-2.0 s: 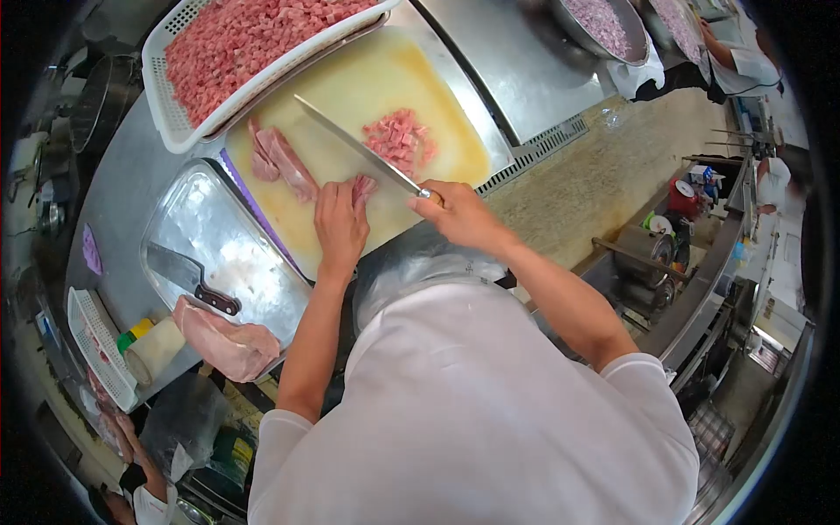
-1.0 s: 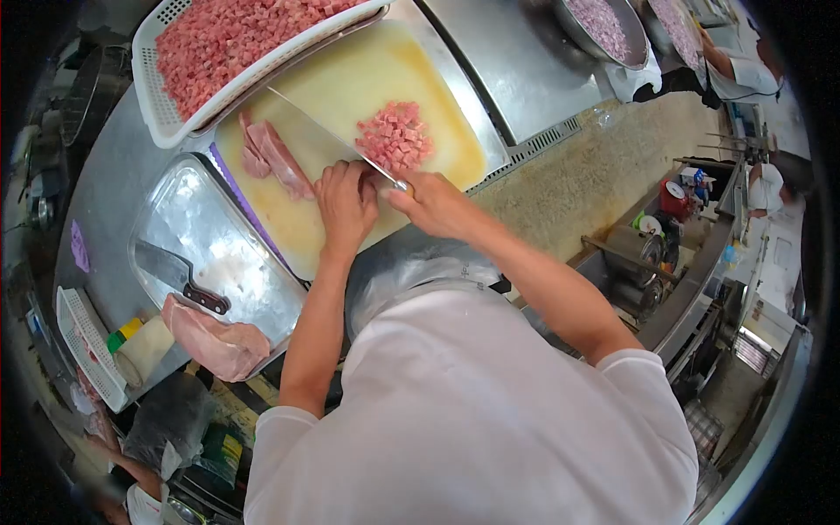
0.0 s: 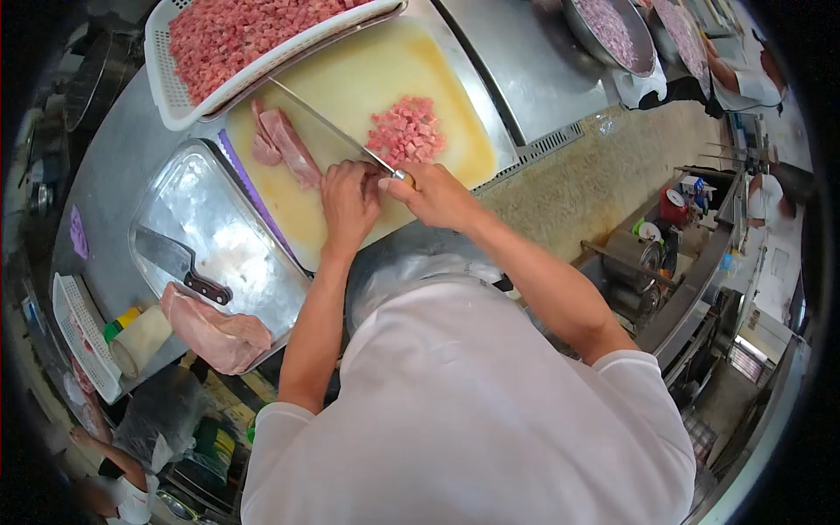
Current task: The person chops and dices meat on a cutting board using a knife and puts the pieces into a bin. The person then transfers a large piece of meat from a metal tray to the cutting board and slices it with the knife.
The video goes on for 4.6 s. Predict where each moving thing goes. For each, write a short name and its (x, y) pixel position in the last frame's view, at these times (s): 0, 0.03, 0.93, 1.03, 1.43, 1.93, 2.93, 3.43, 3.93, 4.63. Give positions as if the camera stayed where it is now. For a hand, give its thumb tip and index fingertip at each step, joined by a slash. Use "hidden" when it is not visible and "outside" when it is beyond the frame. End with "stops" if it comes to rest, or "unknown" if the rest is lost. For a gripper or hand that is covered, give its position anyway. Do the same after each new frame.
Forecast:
cleaver with wooden handle: (341, 131) (343, 132) (343, 140) (350, 150) (354, 154) (444, 187) (417, 138) (364, 71) (484, 113) (473, 99)
pile of diced meat: (406, 130) (406, 130) (406, 130) (406, 130) (406, 130) (410, 120) (407, 118) outside hidden hidden
left hand: (370, 184)/(374, 173) (370, 184)/(374, 173) (365, 191)/(368, 183) (363, 192)/(366, 184) (335, 181)/(326, 173) (387, 114)/(366, 83) (431, 112)/(396, 87) outside (421, 128)/(420, 116) (294, 132)/(272, 138)
right hand: (385, 185)/(392, 171) (386, 184)/(393, 171) (387, 193)/(397, 191) (391, 202)/(400, 204) (412, 213)/(419, 203) (500, 234)/(506, 222) (453, 194)/(451, 199) (439, 157)/(417, 145) (516, 185)/(510, 174) (508, 171)/(504, 163)

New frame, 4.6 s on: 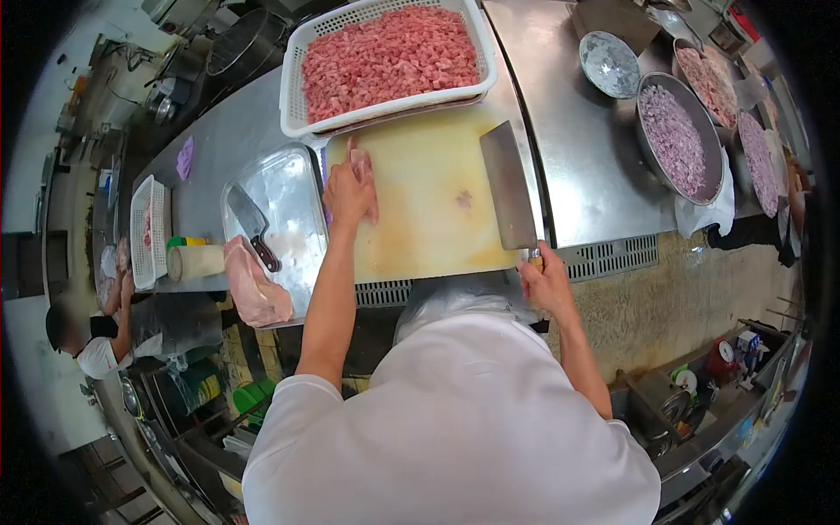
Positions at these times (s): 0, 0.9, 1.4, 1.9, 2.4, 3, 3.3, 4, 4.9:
cleaver with wooden handle: (511, 193) (494, 187) (487, 188) (454, 202) (451, 219) (420, 181) (424, 179) (440, 202) (453, 185)
long thick slice of meat: (366, 185) (390, 194) (432, 186) (441, 200) (441, 199) (439, 195) (436, 191) (439, 195) (454, 202)
left hand: (370, 173)/(354, 171) (396, 194)/(383, 191) (433, 199)/(431, 178) (438, 211)/(434, 200) (442, 217)/(441, 209) (441, 221)/(440, 209) (439, 215)/(439, 210) (436, 218)/(438, 213) (449, 207)/(446, 202)
right hand: (519, 264)/(520, 256) (510, 257)/(512, 240) (507, 257)/(509, 239) (477, 259)/(482, 243) (477, 280)/(485, 268) (449, 237)/(460, 230) (452, 224)/(465, 223) (462, 253)/(475, 254) (482, 232)/(493, 236)

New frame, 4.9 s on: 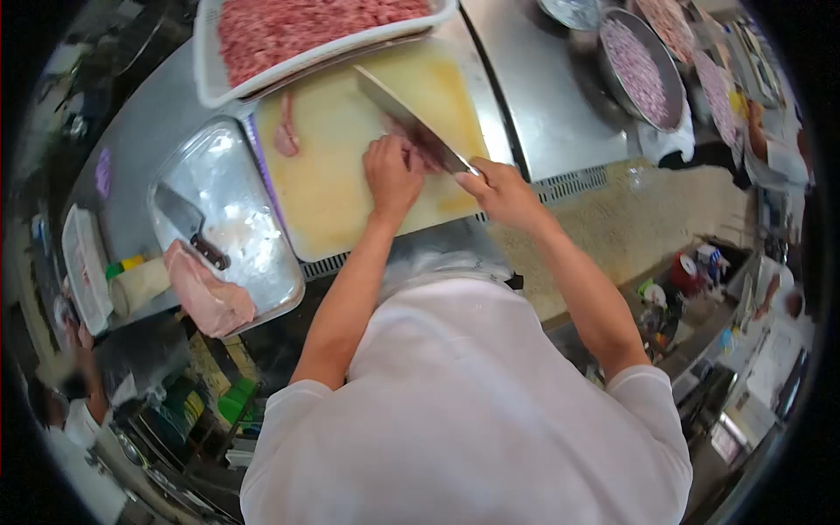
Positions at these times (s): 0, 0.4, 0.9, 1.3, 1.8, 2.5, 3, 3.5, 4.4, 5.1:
cleaver with wooden handle: (417, 127) (399, 158) (412, 147) (409, 148) (405, 149) (409, 150) (386, 144) (392, 170) (388, 200) (424, 161)
thin ragged piece of meat: (286, 134) (287, 130) (309, 111) (319, 130) (329, 158) (303, 179) (303, 179) (314, 185) (303, 178) (308, 176)
left hand: (412, 153)/(408, 148) (279, 133)/(276, 131) (295, 111)/(294, 106) (297, 125)/(296, 117) (329, 157)/(326, 146) (373, 171)/(375, 163) (381, 177)/(383, 172) (311, 145)/(309, 136) (274, 186)/(271, 178) (389, 160)/(380, 151)
right hand: (460, 176)/(470, 178) (443, 211)/(452, 214) (447, 200)/(454, 206) (445, 202)/(452, 207) (437, 209)/(447, 216) (442, 208)/(449, 219) (417, 198)/(424, 209) (431, 225)/(438, 234) (436, 246)/(440, 238) (464, 218)/(471, 228)

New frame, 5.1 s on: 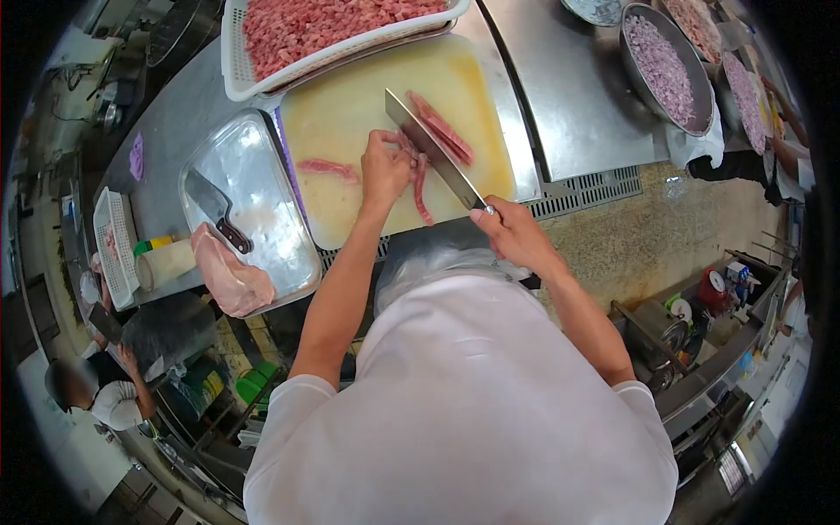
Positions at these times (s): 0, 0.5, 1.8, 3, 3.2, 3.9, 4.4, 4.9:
cleaver with wooden handle: (437, 155) (439, 158) (408, 128) (403, 139) (400, 140) (388, 133) (383, 168) (420, 150)
left hand: (405, 154)/(397, 145) (420, 178)/(410, 171) (390, 160)/(390, 153) (404, 167)/(406, 164) (400, 167)/(402, 163) (394, 172)/(399, 166) (321, 173)/(325, 157) (326, 178)/(324, 169)
right hand: (475, 213)/(484, 224) (477, 218)/(483, 222) (443, 179)/(454, 183) (438, 195)/(447, 198) (443, 187)/(448, 181) (421, 180)/(432, 190) (431, 222)/(440, 225) (455, 204)/(465, 203)

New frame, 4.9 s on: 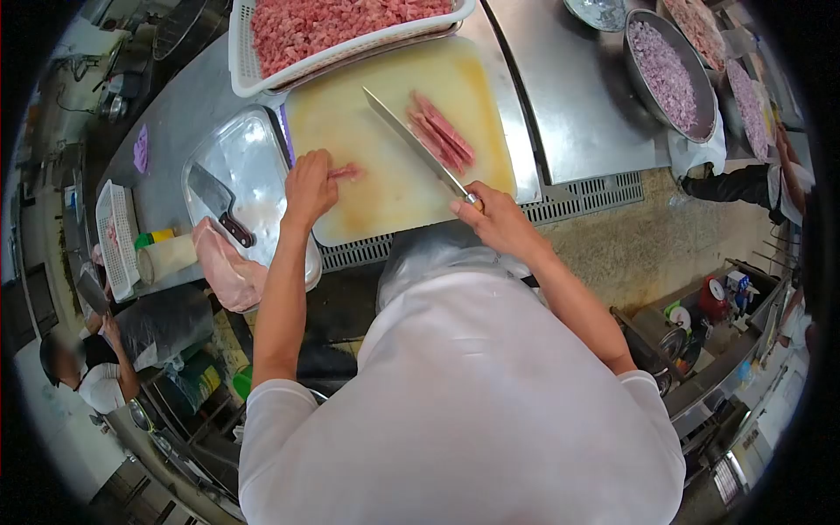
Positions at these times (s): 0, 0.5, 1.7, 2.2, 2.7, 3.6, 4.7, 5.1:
cleaver with wooden handle: (423, 150) (423, 145) (411, 155) (419, 114) (469, 123) (471, 127) (427, 104) (425, 106)
long thick slice of meat: (441, 133) (441, 133) (441, 133) (441, 133) (441, 130) (431, 140) (411, 132) (411, 137)
thin ragged piece of meat: (336, 172) (399, 152) (396, 151) (399, 146) hidden hidden hidden hidden
left hand: (328, 175)/(327, 166) (396, 170)/(402, 158) (385, 155)/(389, 149) (391, 154)/(390, 152) (440, 131)/(395, 115) (427, 153)/(424, 121) (434, 135)/(432, 126) (426, 135)/(425, 127)
right hand: (455, 204)/(466, 203) (460, 200)/(471, 213) (447, 210)/(459, 205) (463, 146)/(459, 167) (480, 196)/(492, 187) (481, 195)/(488, 189) (462, 149)/(476, 157) (452, 154)/(464, 157)

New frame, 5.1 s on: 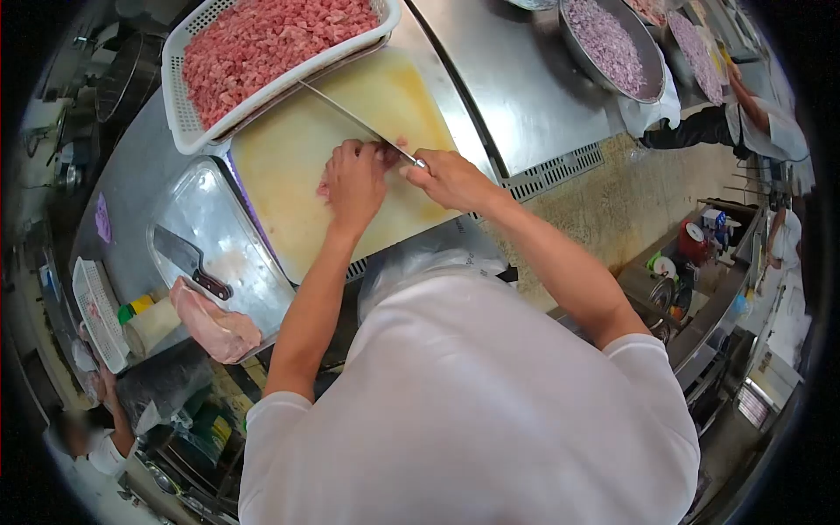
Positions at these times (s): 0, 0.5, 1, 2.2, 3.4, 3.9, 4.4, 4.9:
cleaver with wooden handle: (367, 129) (362, 132) (368, 137) (357, 147) (335, 150) (337, 160) (339, 173) (335, 184)
long thick slice of meat: (357, 169) (353, 159) (363, 162) (344, 176) (315, 186) (301, 192) (305, 195) (296, 196)
left hand: (374, 157)/(371, 148) (368, 157)/(366, 146) (367, 160)/(366, 148) (346, 162)/(347, 155) (336, 170)/(337, 158) (332, 171)/(332, 158) (326, 181)/(325, 169) (323, 183)/(323, 177)
right hand: (403, 173)/(416, 171) (403, 174)/(415, 175) (410, 180)/(427, 187) (394, 196)/(409, 194) (369, 198)/(381, 178) (373, 206)/(395, 208) (376, 226)/(398, 230) (368, 224)/(391, 224)

